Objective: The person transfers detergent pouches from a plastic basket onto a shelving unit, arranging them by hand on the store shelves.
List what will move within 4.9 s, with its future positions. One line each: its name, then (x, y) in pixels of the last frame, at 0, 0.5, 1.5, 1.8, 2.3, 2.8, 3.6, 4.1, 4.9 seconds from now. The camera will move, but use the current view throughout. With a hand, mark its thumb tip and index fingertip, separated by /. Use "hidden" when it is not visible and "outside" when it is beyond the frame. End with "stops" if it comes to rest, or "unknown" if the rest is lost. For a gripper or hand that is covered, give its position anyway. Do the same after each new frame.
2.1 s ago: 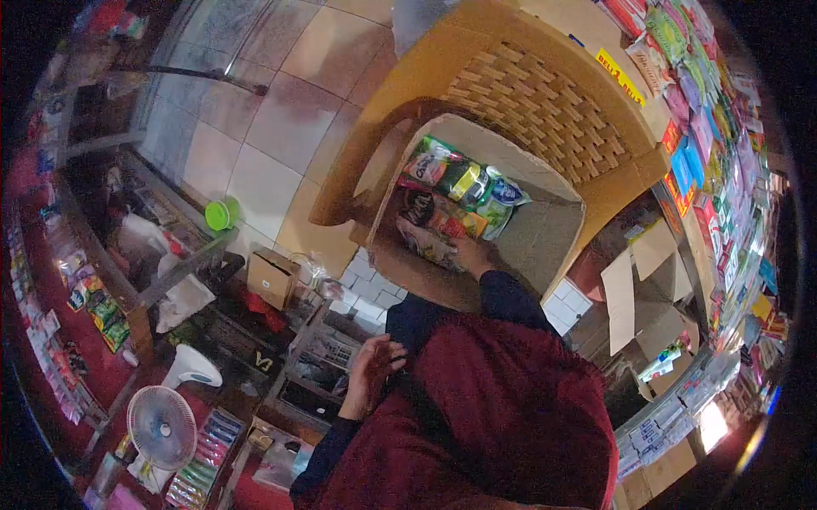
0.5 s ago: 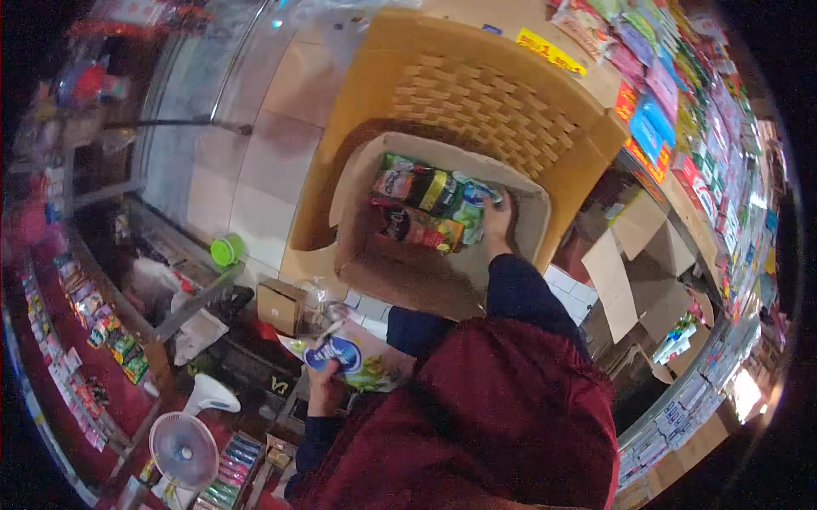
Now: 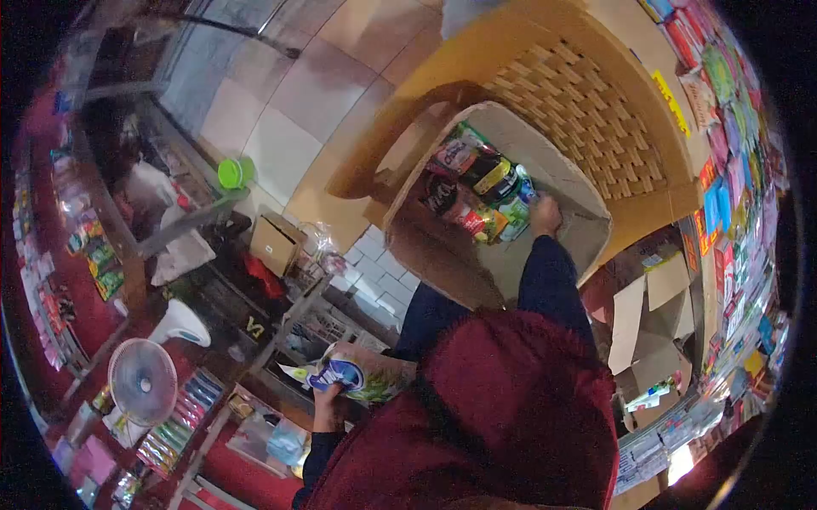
green and white Super Pell pouch: (351, 376) (352, 418) outside outside outside outside (287, 502) (293, 484) (291, 500)
green and white Super Pell pouch: (520, 201) (526, 220) outside outside (327, 484) (326, 477) stops
left hand: (335, 383)/(330, 362) (333, 434)/(328, 407) outside outside outside outside (289, 503)/(290, 501) (298, 485)/(300, 487) (307, 487)/(304, 486)
right hand: (531, 200)/(539, 195) (544, 225)/(549, 221) outside outside (320, 508)/(318, 505) outside (272, 501)/(267, 497) (278, 479)/(276, 479) (302, 434)/(292, 433)

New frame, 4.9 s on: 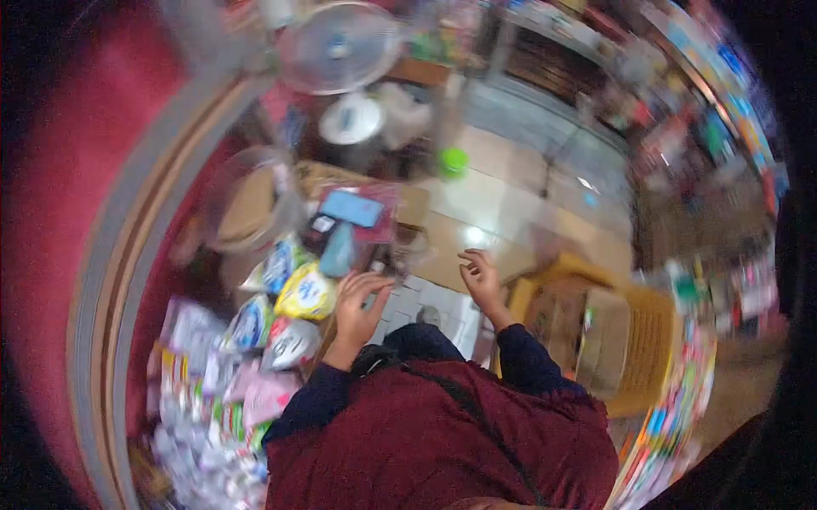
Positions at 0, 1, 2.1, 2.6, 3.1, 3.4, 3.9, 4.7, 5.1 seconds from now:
dark green and orange Wipol pouch: hidden (558, 328) (627, 330) (594, 298) (553, 273) (560, 275) (566, 277) (581, 272) (542, 279)
green and white Mama Charcoal pouch: hidden (585, 329) (585, 329) (585, 329) (586, 332) (580, 327) (581, 335) (683, 268) (612, 240)
left hand: (386, 290)/(386, 284) (574, 266)/(574, 267) (600, 294)/(596, 295) (601, 259)/(599, 274) (556, 253)/(550, 260) (562, 257)/(556, 263) (568, 260)/(562, 265) (577, 249)/(574, 250) (538, 262)/(527, 234)
right hand: (464, 268)/(463, 256) (567, 334)/(568, 336) (627, 344)/(624, 346) (623, 321)/(617, 320) (584, 318)/(590, 312) (579, 325)/(587, 322) (570, 319)/(576, 316) (682, 284)/(680, 281) (612, 249)/(606, 240)

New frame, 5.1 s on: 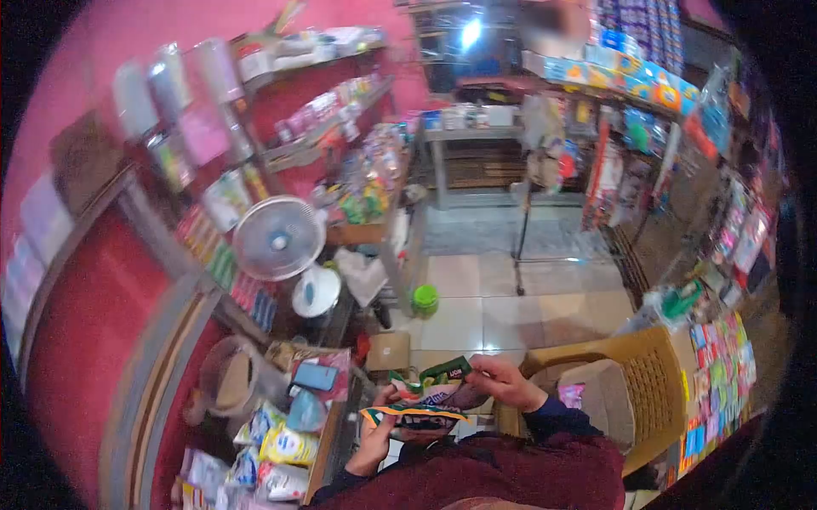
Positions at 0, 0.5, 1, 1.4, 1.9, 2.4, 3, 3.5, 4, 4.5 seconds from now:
dark green and orange Wipol pouch: (414, 421) (327, 509) outside (312, 504) outside outside outside outside (184, 454) (198, 436)
green and white Mama Charcoal pouch: (437, 385) (326, 474) (333, 470) (285, 438) (184, 432) (211, 458) (224, 459) stops
left hand: (396, 411)/(399, 387) (297, 502)/(303, 492) (293, 509)/(300, 503) outside/(298, 507) outside outside outside outside (183, 474)/(174, 459) (179, 439)/(177, 435)
right hand: (470, 380)/(463, 374) (351, 453)/(345, 447) (345, 478)/(336, 459) (274, 422)/(272, 413) (175, 416)/(172, 411) (204, 451)/(203, 446) (222, 455)/(214, 448) outside (186, 441)/(176, 443) (195, 414)/(190, 400)

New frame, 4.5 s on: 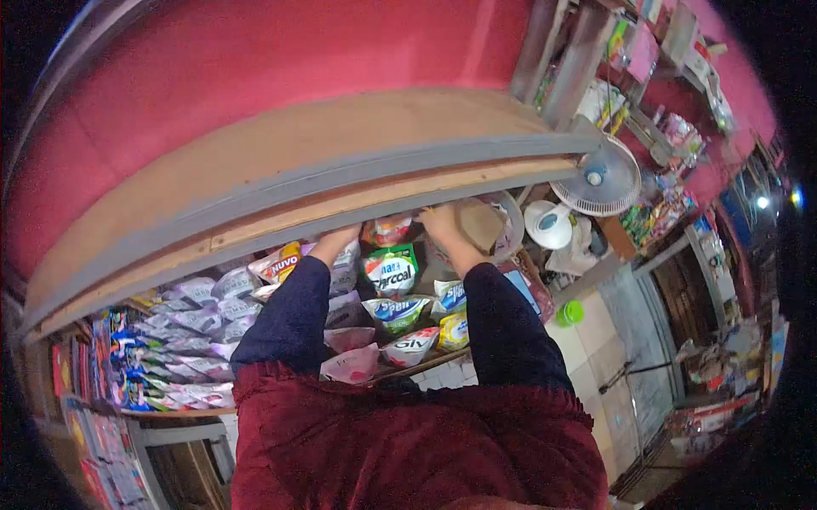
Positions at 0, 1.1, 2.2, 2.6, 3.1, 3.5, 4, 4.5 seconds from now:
pink So Klin pouch: hidden hidden (543, 493) (543, 493) (543, 493) (539, 494) outside (592, 478)
left hand: (362, 211)/(358, 201) (360, 246)/(355, 226) (587, 486)/(589, 487) (582, 487)/(582, 488) (577, 484)/(577, 484) (576, 486)/(576, 486) (577, 499)/(578, 495) (602, 480)/(602, 466)
right hand: (414, 211)/(423, 195) (439, 245)/(440, 237) outside (526, 500)/(518, 500) (532, 504)/(518, 502) (526, 507)/(519, 509) outside outside

